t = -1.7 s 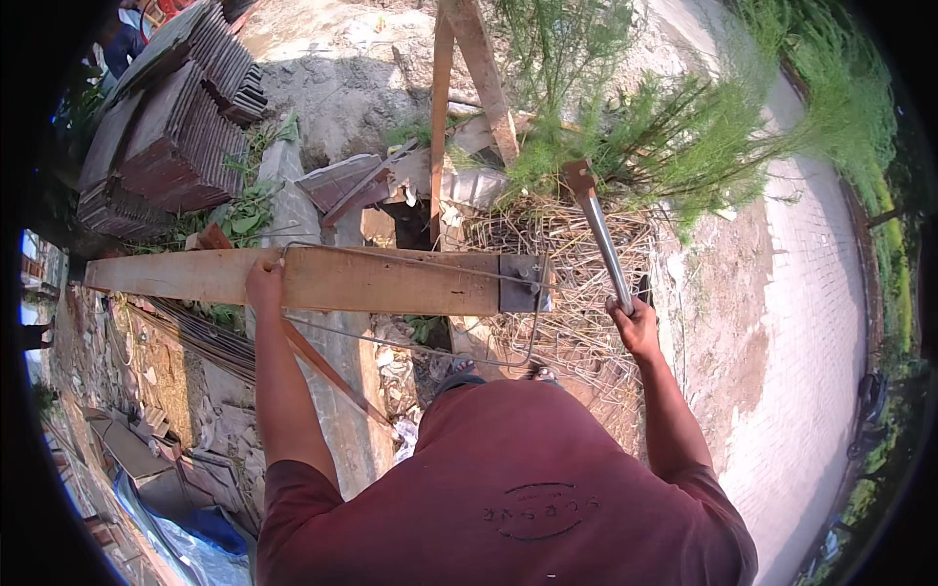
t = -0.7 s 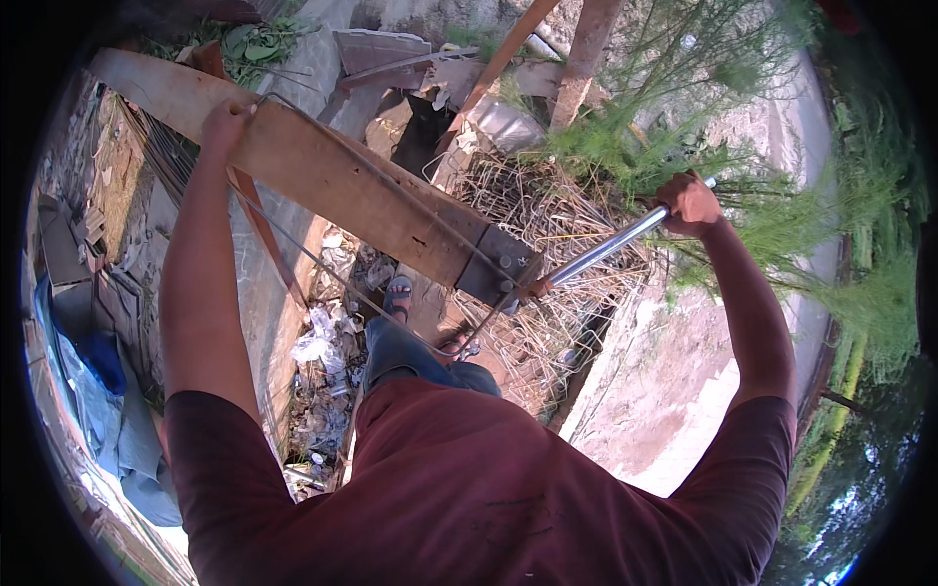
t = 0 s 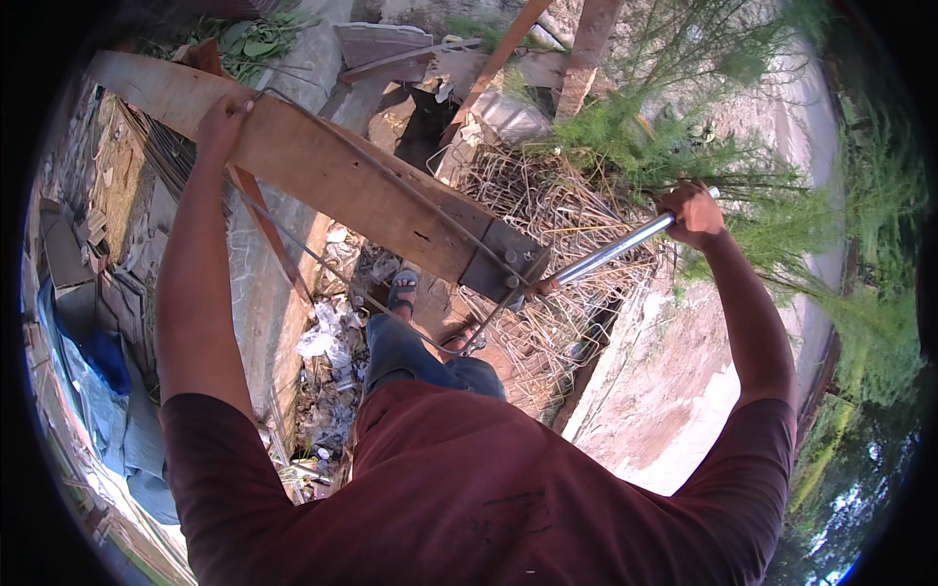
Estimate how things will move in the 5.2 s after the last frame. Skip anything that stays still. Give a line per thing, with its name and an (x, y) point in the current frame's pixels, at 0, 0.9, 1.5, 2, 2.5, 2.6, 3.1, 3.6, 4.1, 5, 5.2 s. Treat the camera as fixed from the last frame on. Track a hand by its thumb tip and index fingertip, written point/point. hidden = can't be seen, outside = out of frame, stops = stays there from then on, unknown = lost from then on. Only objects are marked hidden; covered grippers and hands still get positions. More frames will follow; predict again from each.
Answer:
chrome rebar bending lever: (616, 248) (541, 364) (609, 370) (547, 391) (555, 390) (541, 400) (550, 393) (609, 325) (582, 337) (579, 334) (584, 342)
bent rectangular rebar stirrup: (374, 231) (356, 224) (363, 212) (357, 228) (355, 236) (351, 239) (367, 221) (375, 216) (366, 328) (376, 327) (370, 315)
left hand: (250, 102)/(233, 102) (247, 110)/(229, 93) (251, 104)/(231, 89) (242, 112)/(224, 95) (244, 114)/(224, 97) (241, 114)/(224, 96) (250, 106)/(229, 90) (394, 314)/(399, 292) (388, 264)/(382, 250) (378, 256)/(368, 259) (367, 242)/(359, 246)
right hand: (670, 216)/(670, 209) (575, 409)/(575, 412) (641, 402)/(659, 416) (567, 449)/(583, 467) (578, 444)/(594, 464) (560, 455)/(575, 476) (557, 441)/(574, 467) (613, 385)/(615, 397) (585, 381)/(583, 392) (587, 381)/(586, 391) (594, 389)/(595, 400)

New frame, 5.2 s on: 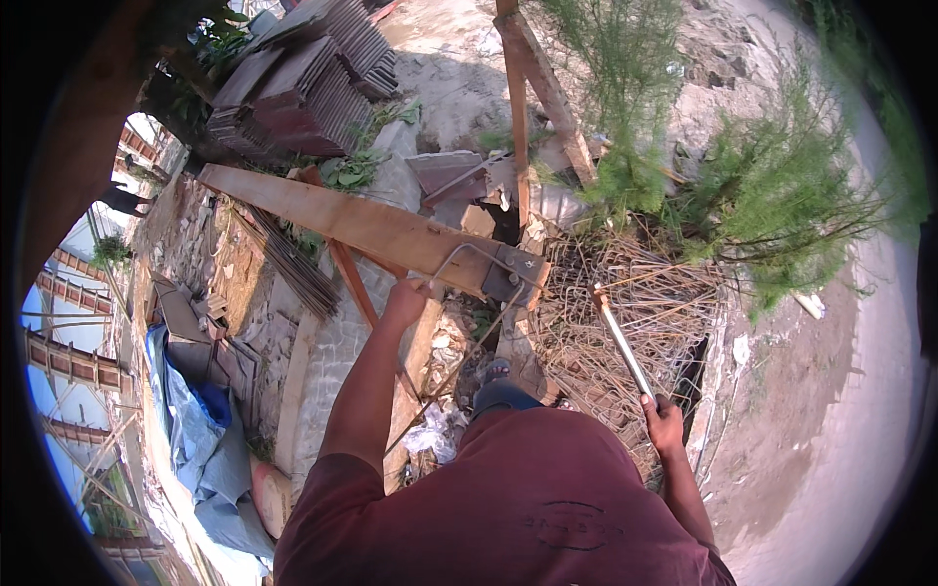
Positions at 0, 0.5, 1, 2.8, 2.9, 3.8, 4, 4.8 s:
chrome rebar bending lever: (626, 355) (602, 347) (588, 356) (639, 254) (636, 251) (602, 339) (610, 329) (592, 342)
bent rectangular rebar stirrup: (437, 344) (440, 342) (442, 345) (459, 347) (459, 347) (455, 336) (455, 333) (464, 318)
left hand: (431, 286)/(428, 293) (432, 289)/(431, 294) (436, 288)/(435, 300) (446, 293)/(446, 309) (445, 293)/(446, 309) (438, 284)/(439, 302) (444, 275)/(443, 295) (454, 266)/(453, 285)
right hand: (643, 398)/(653, 416) (624, 381)/(630, 409) (619, 392)/(629, 417) (675, 224)/(674, 215) (671, 221)/(671, 213) (652, 356)/(662, 355) (639, 360)/(666, 363) (600, 401)/(619, 415)

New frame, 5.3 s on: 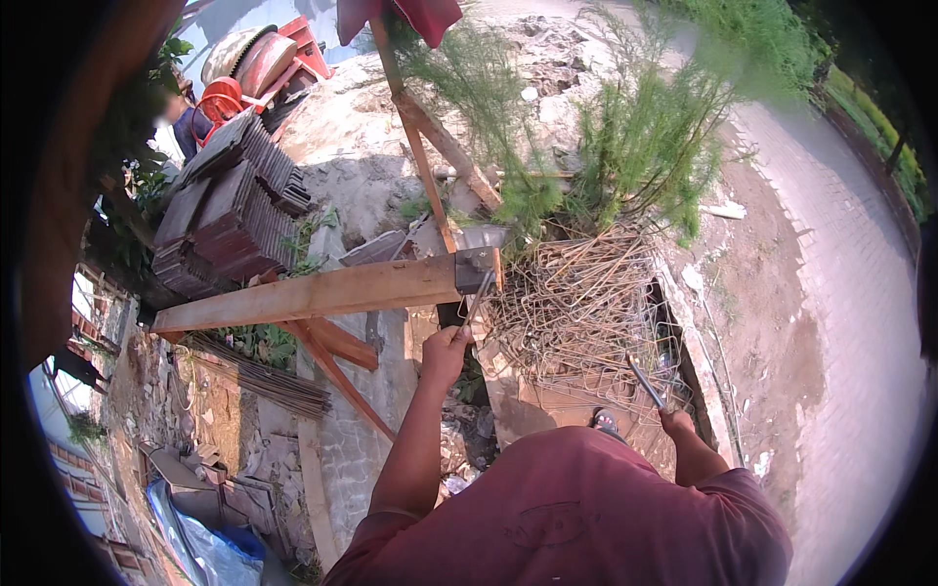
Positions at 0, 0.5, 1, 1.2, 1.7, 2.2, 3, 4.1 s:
chrome rebar bending lever: (652, 391) (682, 469) (702, 398) (699, 427) (544, 382) (330, 288) (323, 287) (344, 293)
bent rectangular rebar stirrup: (472, 319) (556, 364) (561, 255) hidden hidden hidden hidden hidden
left hand: (465, 328)/(467, 338) (539, 379)/(532, 380) (562, 243)/(545, 243) (547, 372)/(530, 368) (463, 501)/(454, 505) (399, 464)/(400, 467) (354, 404)/(345, 405) (325, 293)/(312, 292)
right hand: (661, 408)/(674, 423) (685, 475)/(692, 493) (708, 419)/(717, 429) (704, 445)/(711, 452) (571, 387)/(588, 383) (364, 287)/(364, 273) (352, 290)/(345, 279) (366, 293)/(352, 277)

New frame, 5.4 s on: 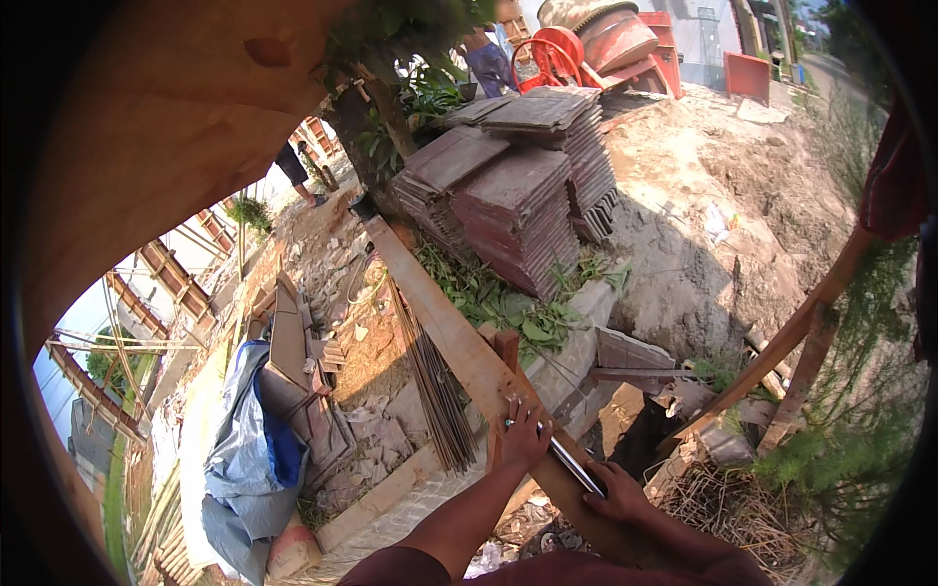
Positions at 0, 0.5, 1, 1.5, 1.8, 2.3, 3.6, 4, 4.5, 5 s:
chrome rebar bending lever: (567, 460) (566, 461) (565, 450) (557, 442) (546, 433) (548, 437) (549, 432) (549, 430) (555, 408) (548, 427)
left hand: (549, 426)/(539, 408) (549, 427)/(539, 409) (547, 424)/(535, 400) (457, 550)/(441, 538) (447, 578)/(431, 570) outside outside outside (303, 469)/(299, 462) (418, 567)/(409, 562)
right hand: (584, 501)/(590, 463) (585, 503)/(590, 466) (591, 491)/(596, 461) (581, 477)/(591, 460) (568, 470)/(583, 452) (568, 473)/(582, 456) (567, 464)/(579, 447) (567, 462)/(580, 444) (587, 443)/(598, 426) (571, 461)/(583, 445)

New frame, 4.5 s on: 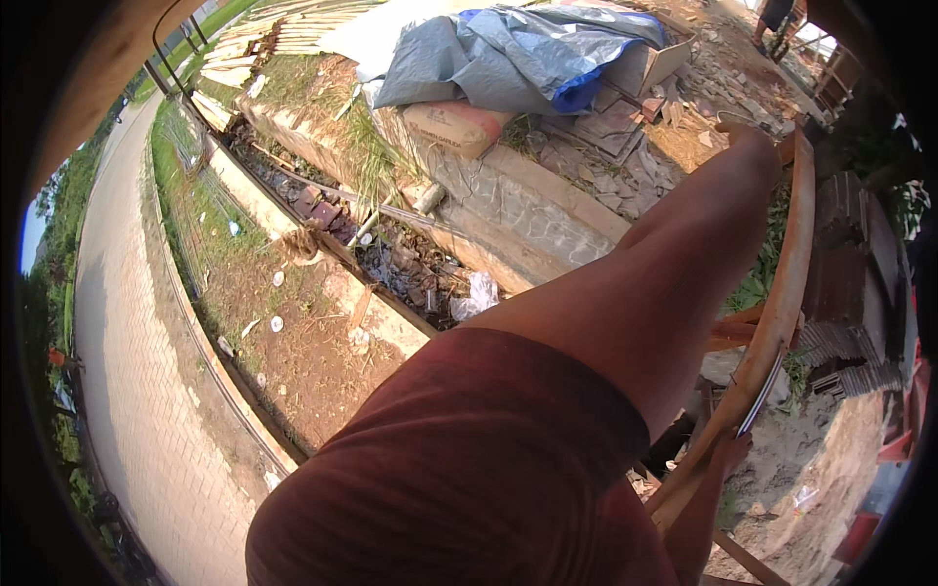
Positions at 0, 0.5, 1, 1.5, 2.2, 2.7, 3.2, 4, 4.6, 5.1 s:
left hand: (732, 183)/(722, 168) (556, 283)/(552, 269) (446, 342)/(442, 343) unknown

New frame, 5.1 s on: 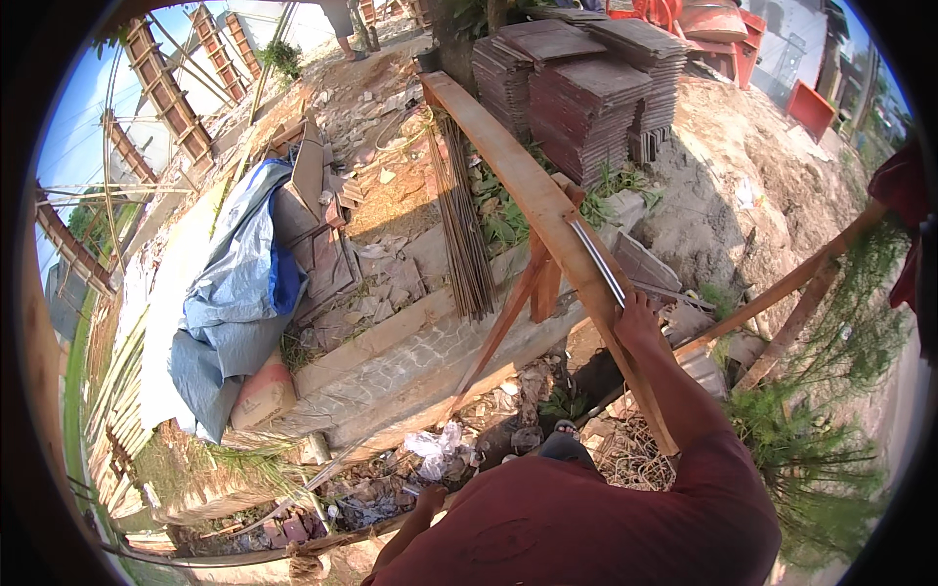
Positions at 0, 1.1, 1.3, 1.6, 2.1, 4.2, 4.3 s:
chrome rebar bending lever: (607, 272) (554, 209) (556, 210) (557, 212) (555, 211) (542, 221) (542, 221)
left hand: (447, 491)/(446, 492) (494, 408)/(490, 409) (484, 323)/(481, 327) (486, 307)/(480, 312) (484, 311)/(482, 313) (467, 465)/(465, 464) (476, 464)/(474, 463)
right hand: (619, 309)/(630, 298) (554, 243)/(560, 208) (555, 245)/(561, 210) (557, 248)/(564, 212) (558, 247)/(563, 211) (546, 240)/(554, 225) (548, 235)/(555, 222)

